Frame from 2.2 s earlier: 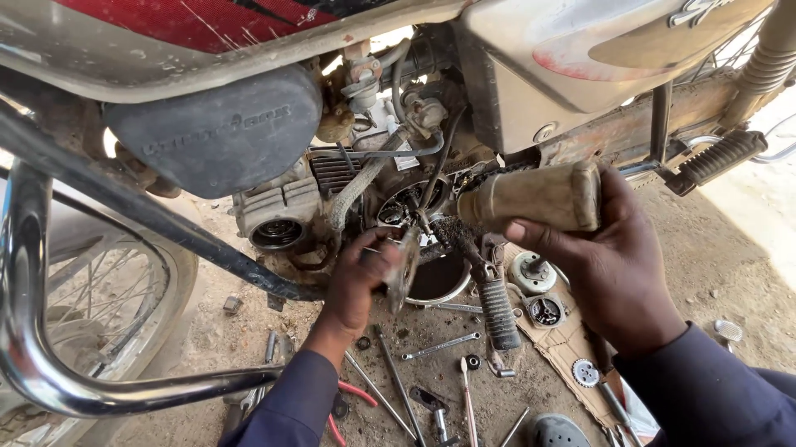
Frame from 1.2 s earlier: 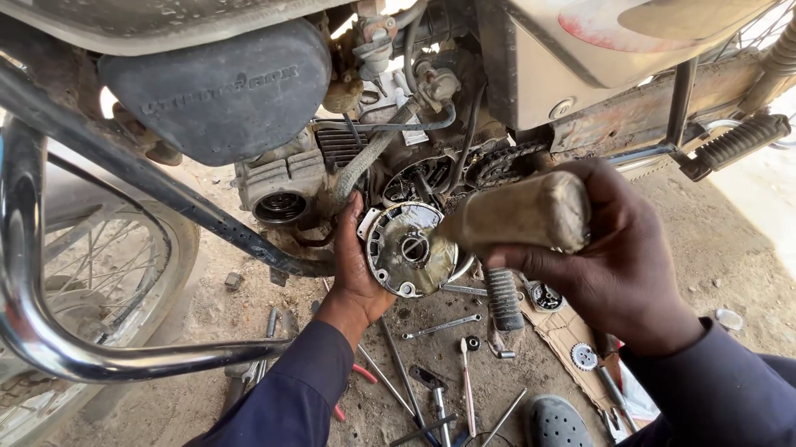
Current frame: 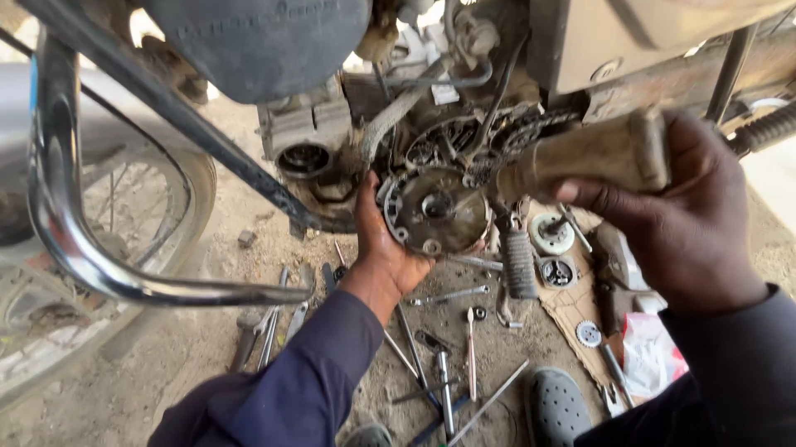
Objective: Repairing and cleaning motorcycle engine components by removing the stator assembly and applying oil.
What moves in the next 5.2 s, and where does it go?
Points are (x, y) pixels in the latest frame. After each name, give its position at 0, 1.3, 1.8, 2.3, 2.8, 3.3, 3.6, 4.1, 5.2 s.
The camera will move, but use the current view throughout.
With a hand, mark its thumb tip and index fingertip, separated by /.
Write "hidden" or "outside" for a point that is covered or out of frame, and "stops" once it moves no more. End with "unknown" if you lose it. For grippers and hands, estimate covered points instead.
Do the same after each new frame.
round metal stator plate with coils: (434, 210) (441, 208) (447, 205) (448, 205) (451, 205) (447, 203) (454, 208) (454, 210) (444, 213)
dirty plastic squeeze bottle: (585, 159) (533, 344) (512, 347) (526, 348) stops
white toothbrush: (471, 351) (471, 351) (471, 351) (471, 351) (441, 358) (470, 347) (552, 150) (448, 165) (423, 191)
left hand: (363, 172)/(434, 171) (367, 170)/(423, 166) (373, 165)/(430, 162) (370, 162)/(420, 165) (374, 165)/(430, 162) (372, 162)/(431, 159) (380, 164)/(437, 165) (382, 166)/(439, 176) (379, 172)/(436, 166)
right hand: (575, 189)/(597, 139) (532, 335)/(551, 341) (512, 330)/(547, 341) (469, 356)/(481, 359) (459, 352)/(469, 350) (529, 360)/(525, 344) (586, 207)/(570, 172) (495, 230)/(466, 196) (480, 270)/(457, 220)

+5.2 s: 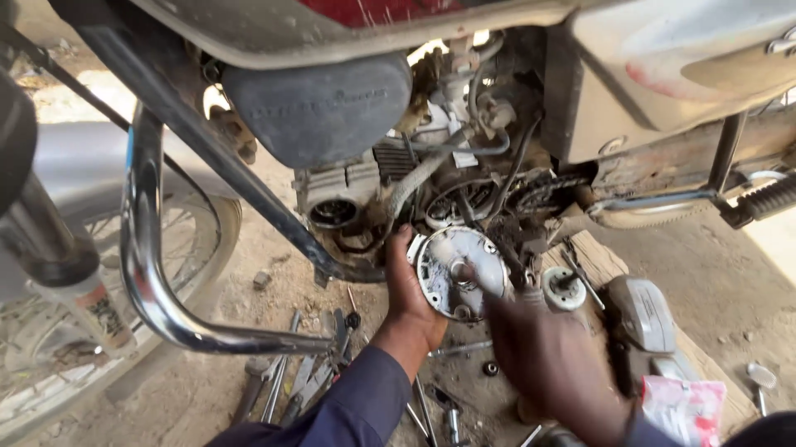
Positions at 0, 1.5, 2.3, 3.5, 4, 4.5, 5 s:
round metal stator plate with coils: (460, 272) (457, 276) (446, 276) (406, 263) (427, 279) (489, 296) (492, 298)
white toothbrush: (454, 260) (487, 288) (544, 235) hidden hidden (505, 288) (503, 288)
left hand: (402, 232)/(453, 227) (395, 233)/(436, 227) (381, 228)/(436, 225) (441, 237)/(478, 237) (365, 249)/(399, 249) (427, 247)/(469, 245) (428, 249)/(465, 244)
right hand: (495, 328)/(475, 280) (513, 320)/(503, 274) (554, 275)/(542, 248) (495, 322)/(486, 317) unknown

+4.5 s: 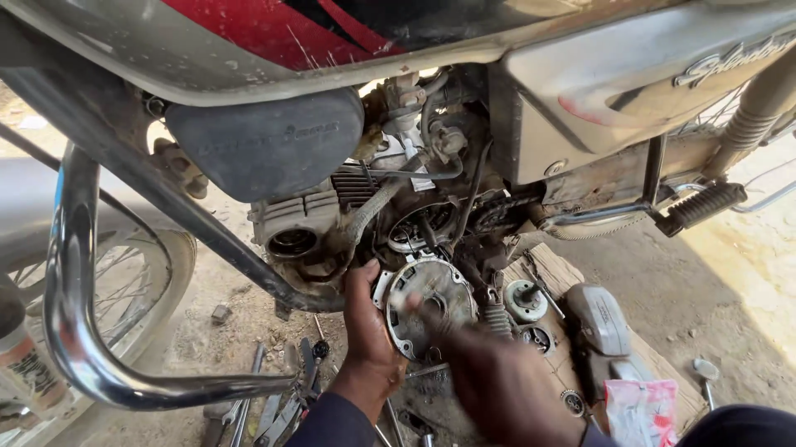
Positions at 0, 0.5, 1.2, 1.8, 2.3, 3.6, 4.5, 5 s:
round metal stator plate with coils: (429, 305) (433, 307) (416, 307) (406, 293) (429, 305) (409, 307) (393, 290) (403, 279)
white toothbrush: (402, 303) (401, 297) (416, 303) (440, 320) (413, 298) (455, 275) (444, 264) (396, 331)
left hand: (368, 263)/(409, 259) (369, 265)/(407, 257) (354, 269)/(403, 258) (337, 262)/(379, 252) (383, 260)/(420, 269) (346, 262)/(391, 261) (312, 256)/(376, 241) (321, 254)/(368, 239)
right hand: (461, 330)/(434, 286) (454, 332)/(434, 302) (457, 337)/(441, 312) (461, 351)/(441, 310) (462, 337)/(435, 284) (478, 309)/(464, 275) (479, 336)/(470, 295) (455, 371)/(416, 334)

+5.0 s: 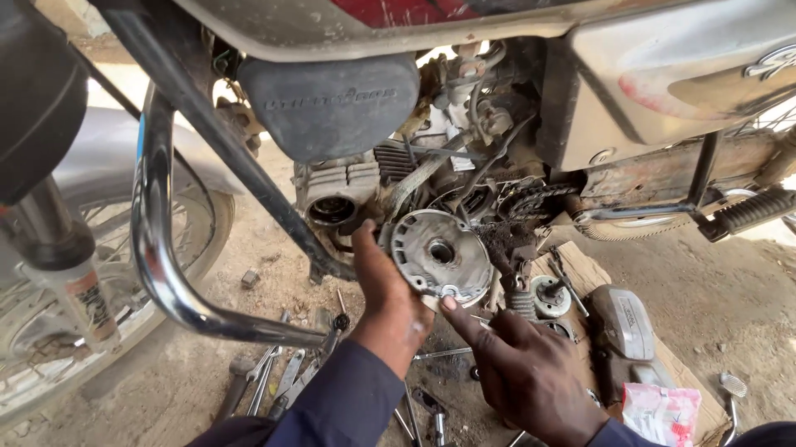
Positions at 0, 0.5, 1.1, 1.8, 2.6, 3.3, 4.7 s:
round metal stator plate with coils: (440, 256) (440, 258) (449, 259) (455, 281) (450, 280) (430, 263) (434, 257)
white toothbrush: (432, 303) (447, 313) (465, 274) (453, 294) (451, 263) (436, 400) hidden
left hand: (364, 223)/(408, 215) (366, 220)/(412, 214) (421, 213)/(445, 232) (428, 234)/(447, 257) (402, 228)/(439, 229) (405, 212)/(427, 228) (412, 214)/(440, 219)
right hand: (485, 349)/(452, 306) (503, 354)/(462, 312) (500, 323)/(467, 275) (497, 322)/(474, 273) (496, 295)/(486, 244) (448, 426)/(449, 433) unknown

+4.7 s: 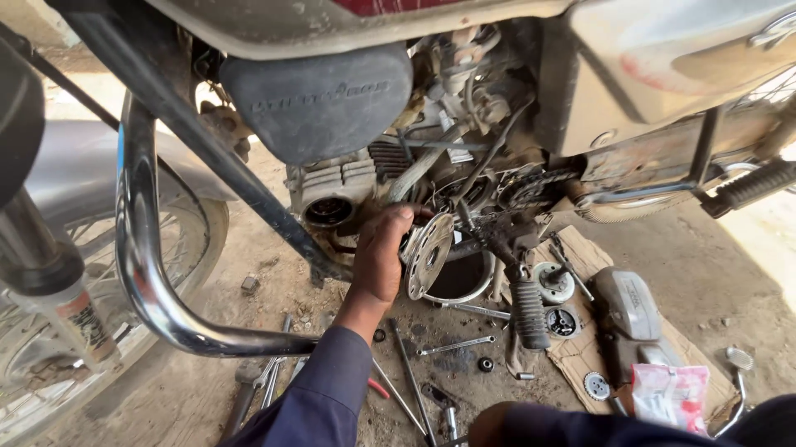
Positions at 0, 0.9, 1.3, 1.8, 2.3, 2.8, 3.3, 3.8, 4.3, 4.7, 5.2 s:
round metal stator plate with coils: (428, 255) (426, 248) (425, 250) (419, 258) (417, 257) (413, 252) (415, 252) (417, 254) (415, 254) (419, 248) (431, 238)
dirty plastic squeeze bottle: hidden (552, 202) (541, 205) (552, 193) (533, 217) (527, 228) (540, 214) (550, 213) (546, 223) (539, 224) (568, 200)
left hand: (403, 212)/(431, 216) (426, 235)/(431, 218) (422, 234)/(428, 219) (389, 221)/(417, 220) (391, 222)/(418, 218) (399, 224)/(418, 215) (395, 224)/(418, 213) (388, 216)/(417, 212) (381, 211)/(414, 210) (409, 224)/(425, 212) (436, 244)/(430, 210)

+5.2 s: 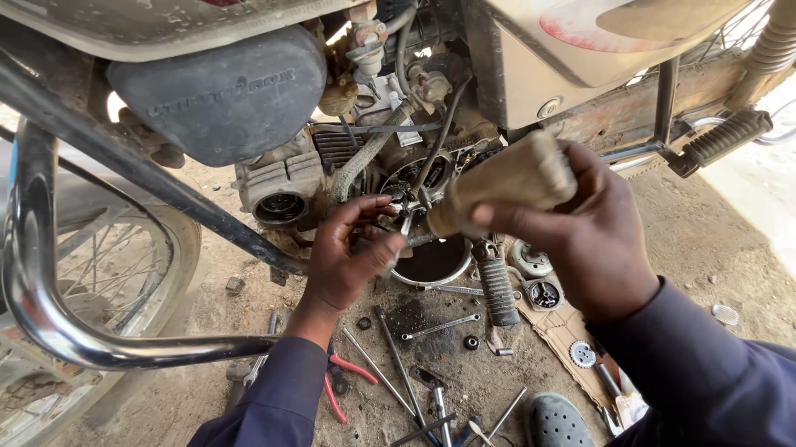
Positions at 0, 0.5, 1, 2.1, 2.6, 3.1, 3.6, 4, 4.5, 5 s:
round metal stator plate with coils: (393, 233) (411, 245) (411, 247) (434, 282) (419, 255) (416, 258) (413, 257) (408, 265) (397, 253) (397, 253)
dirty plastic squeeze bottle: (506, 186) (496, 200) (526, 164) (491, 200) (500, 180) (483, 196) (475, 195) (483, 197) (469, 223) (479, 204)
left hand: (394, 240)/(392, 204) (446, 295)/(409, 221) (444, 296)/(408, 226) (400, 238)/(419, 242) (377, 225)/(406, 251) (384, 237)/(407, 241) (399, 243)/(412, 238) (385, 224)/(409, 232) (372, 218)/(394, 220) (372, 215)/(394, 224)
right hand: (488, 208)/(509, 152) (475, 236)/(493, 165) (508, 191)/(527, 145) (531, 166)/(490, 178) (485, 212)/(501, 159) (467, 229)/(484, 176) (462, 224)/(478, 169) (481, 206)/(490, 171) (452, 268)/(465, 194) (457, 243)/(476, 181)

